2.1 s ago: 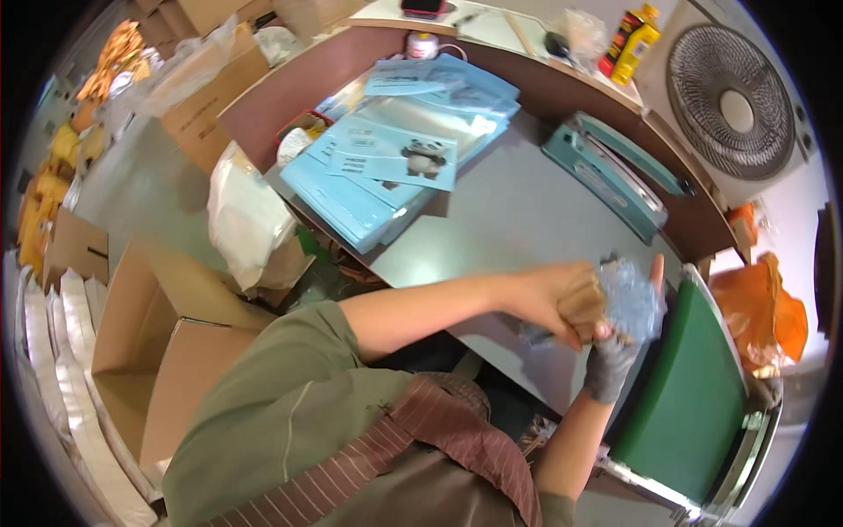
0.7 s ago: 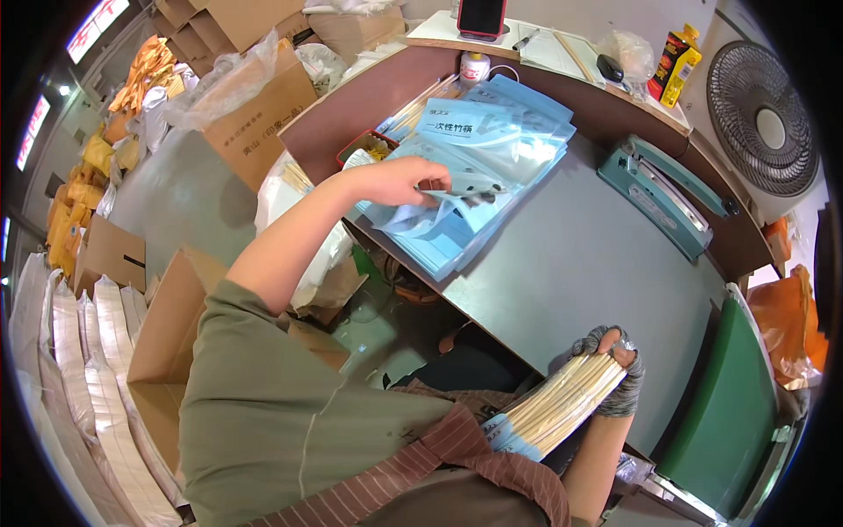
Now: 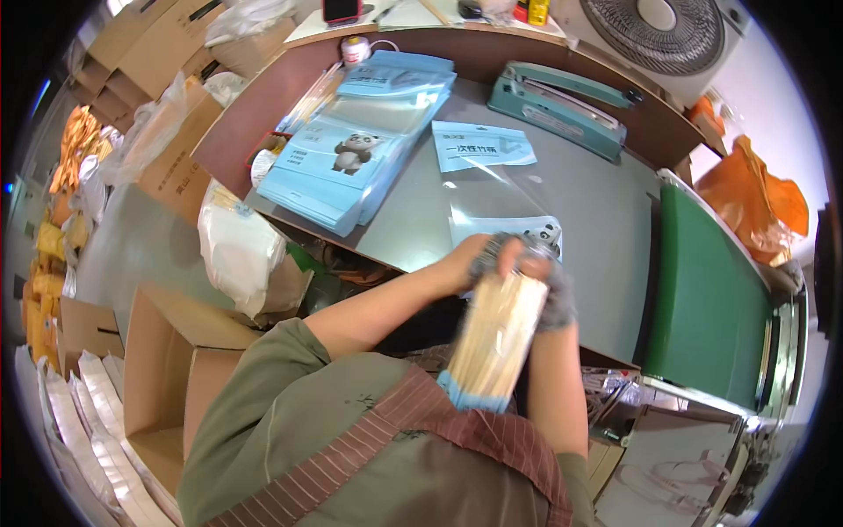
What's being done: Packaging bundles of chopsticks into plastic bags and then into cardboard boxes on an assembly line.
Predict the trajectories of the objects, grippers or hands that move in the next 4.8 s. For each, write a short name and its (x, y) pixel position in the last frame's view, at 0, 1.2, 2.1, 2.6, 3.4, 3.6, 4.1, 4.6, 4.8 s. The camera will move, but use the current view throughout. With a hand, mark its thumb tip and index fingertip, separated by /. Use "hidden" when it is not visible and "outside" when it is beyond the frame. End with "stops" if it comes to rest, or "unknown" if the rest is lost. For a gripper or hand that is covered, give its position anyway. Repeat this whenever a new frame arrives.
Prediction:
bundle of wrapped chopsticks: (494, 343) (501, 273) (529, 158) (528, 191) (480, 180) stops
blue panda plastic bag: (497, 198) (518, 226) (539, 127) (531, 199) (480, 184) stops
wrapped pair of chopsticks: hidden hidden hidden (784, 385) (752, 331) (764, 271) (737, 348) (632, 250) (622, 249)
chopsticks in loose wrapper: hidden hidden hidden hidden (746, 313) (751, 280) (609, 92) (588, 220) (581, 216)
left hand: (507, 266)/(514, 253) (462, 285)/(477, 247) outside (466, 237)/(484, 218) (556, 246)/(576, 215) (629, 246)/(657, 204) (659, 123)/(640, 108) (645, 195)/(653, 206) (636, 185)/(643, 198)
right hand: (536, 263)/(512, 270) (534, 296)/(562, 279) (636, 72)/(638, 75) (675, 324)/(677, 303) (750, 344)/(752, 348) (758, 301)/(761, 295) (734, 393)/(731, 383) (610, 324)/(594, 314) (603, 335)/(583, 336)

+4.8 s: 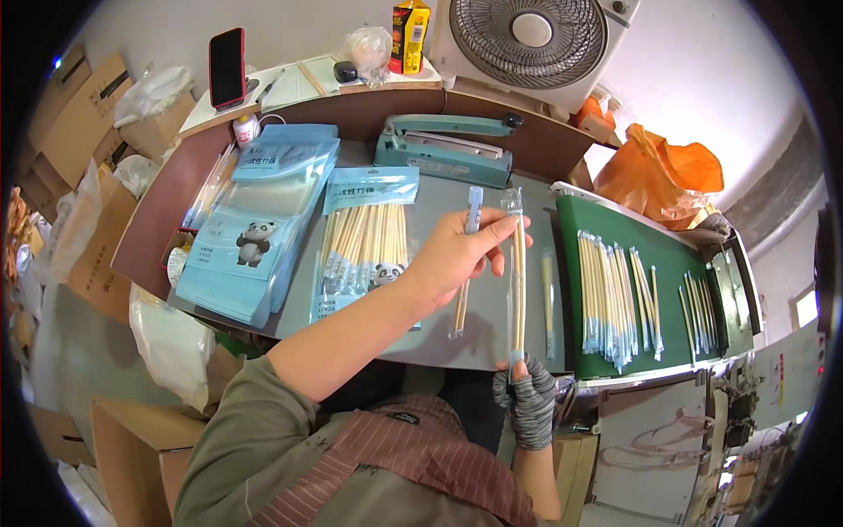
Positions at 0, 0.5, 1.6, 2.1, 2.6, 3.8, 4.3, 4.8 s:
chopsticks in loose wrapper: (465, 263) (445, 370) (443, 398) (532, 267) (483, 243) (218, 174) (209, 160) hidden
left hand: (513, 220)/(525, 227) (478, 320)/(489, 346) (445, 406)/(449, 425) (514, 295)/(504, 288) (467, 254)/(461, 251) (211, 199)/(210, 198) (194, 184)/(193, 186) (271, 223)/(282, 227)
right hand: (520, 360)/(502, 365) (520, 368)/(508, 373) (466, 367)/(463, 362) (709, 459)/(708, 450) outside (676, 354)/(679, 345) (641, 362)/(647, 352) (553, 398)/(572, 384)

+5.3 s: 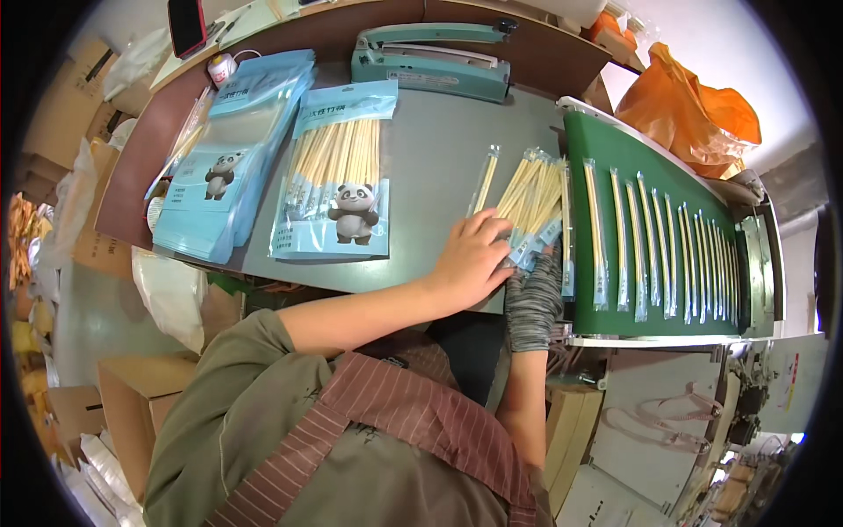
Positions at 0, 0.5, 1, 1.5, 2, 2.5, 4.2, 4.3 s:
wrapped pair of chopsticks: (509, 277) (477, 289) (464, 181) hidden hidden hidden hidden hidden
bundle of wrapped chopsticks: (531, 208) (519, 211) (519, 211) (527, 215) (509, 203) (486, 216) (434, 218) (434, 207)
left hand: (506, 264)/(501, 249) (428, 315)/(421, 307) (469, 162)/(453, 150) (516, 211)/(493, 159) (508, 190)/(480, 156) (493, 184)/(462, 142) (470, 156)/(429, 140) (473, 156)/(427, 124)
right hand: (514, 266)/(551, 244) (533, 312)/(536, 293) (718, 289)/(734, 297) (718, 289)/(720, 287) (621, 263)/(646, 239) (529, 211)/(553, 194) (459, 158)/(458, 158) (465, 151)/(464, 149)

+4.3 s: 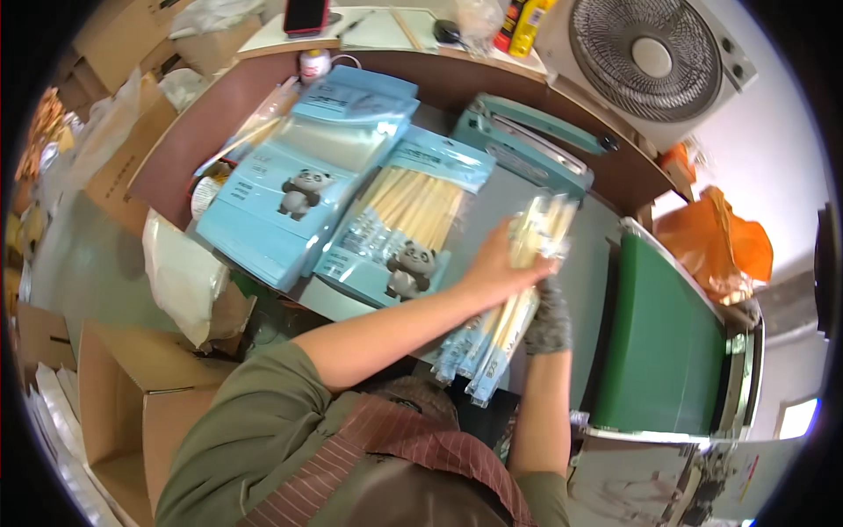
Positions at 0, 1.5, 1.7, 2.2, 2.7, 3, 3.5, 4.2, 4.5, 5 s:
bundle of wrapped chopsticks: (511, 298) (427, 386) (431, 387) (436, 397) (447, 409) (458, 421) (474, 434) (464, 387) (466, 394) (467, 399)
blue panda plastic bag: (316, 165) (301, 162) (302, 155) (296, 165) (306, 155) (306, 116) (497, 255) (481, 259) (490, 269) (489, 268)
left hand: (559, 265)/(515, 212) (252, 209)/(255, 205) (264, 202)/(251, 201) (275, 201)/(256, 204) (280, 201)/(275, 193) (281, 155)/(276, 152) (495, 346)/(498, 329) (468, 318)/(478, 300) (478, 305)/(477, 298) (471, 323)/(480, 307)
right hand: (548, 254)/(538, 245) (483, 318)/(467, 314) (487, 319)/(473, 314) (493, 333)/(476, 326) (508, 350)/(490, 341) (522, 364)/(504, 355) (537, 380)/(521, 367) (511, 324)/(496, 320) (509, 329)/(496, 326) (515, 334)/(499, 333)

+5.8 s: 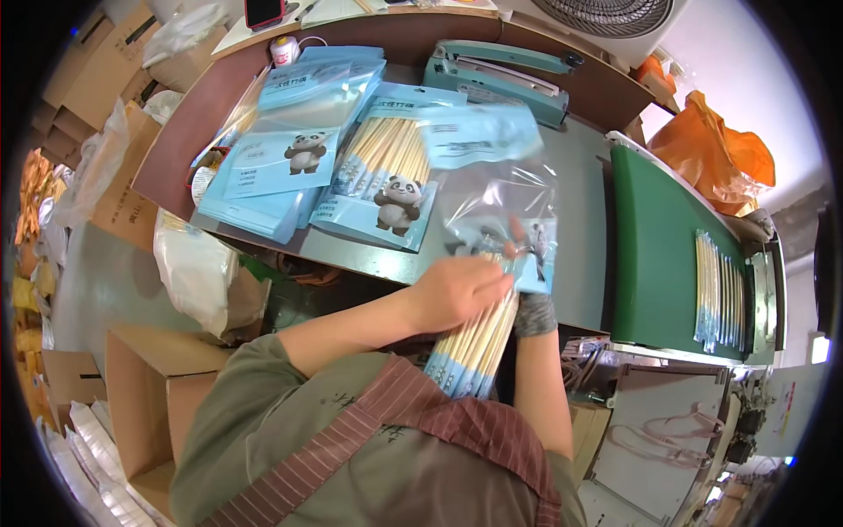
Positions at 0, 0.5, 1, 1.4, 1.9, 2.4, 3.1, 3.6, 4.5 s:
blue panda plastic bag: (386, 165) (386, 165) (386, 165) (386, 165) (386, 165) (386, 165) (417, 315) hidden hidden
bundle of wrapped chopsticks: (477, 329) (482, 303) (516, 298) (545, 171) (429, 32) (380, 134) (446, 205) (424, 311) (171, 413)
blue panda plastic bag: (494, 198) (513, 245) (514, 279) (559, 122) (421, 7) (382, 142) (441, 212) (421, 303) (175, 414)
left hand: (493, 284)/(501, 275) (438, 308)/(440, 277) (454, 258)/(471, 247) (508, 13)/(523, 17) outside (319, 224)/(323, 211) (419, 164)/(391, 143) (418, 314)/(414, 281) (163, 416)/(172, 408)
right hand: (514, 247)/(508, 232) (504, 334)/(545, 308) (581, 312)/(590, 284) (661, 78)/(657, 85) outside (480, 178)/(474, 181) (500, 226)/(483, 221) (481, 349)/(479, 338) (123, 337)/(120, 316)

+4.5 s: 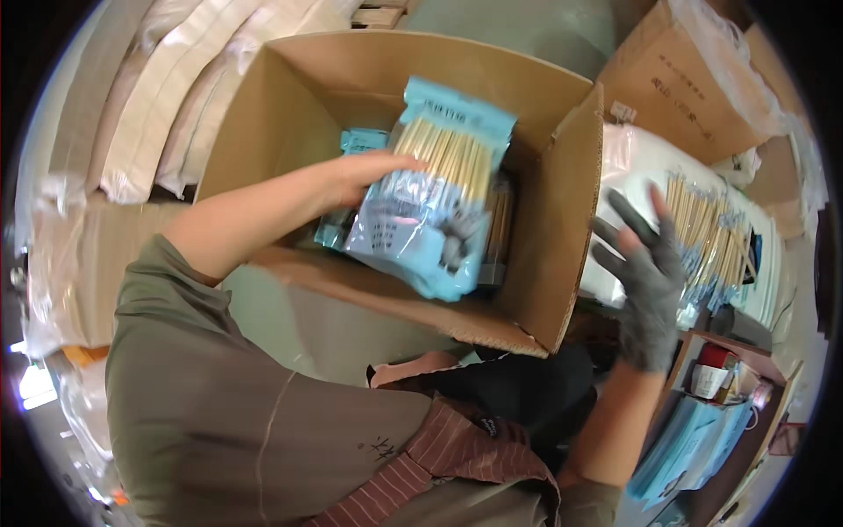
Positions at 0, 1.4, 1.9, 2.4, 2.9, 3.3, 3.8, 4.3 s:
bundle of wrapped chopsticks: (432, 178) (460, 212) hidden hidden hidden hidden hidden hidden
blue panda plastic bag: (432, 188) (459, 214) hidden hidden hidden hidden hidden hidden
left hand: (427, 166)/(438, 173) (482, 225)/(491, 190) outside outside outside (587, 524)/outside outside/(616, 526) outside
right hand: (633, 226)/(648, 186) (548, 479)/(574, 456) outside outside outside outside outside outside

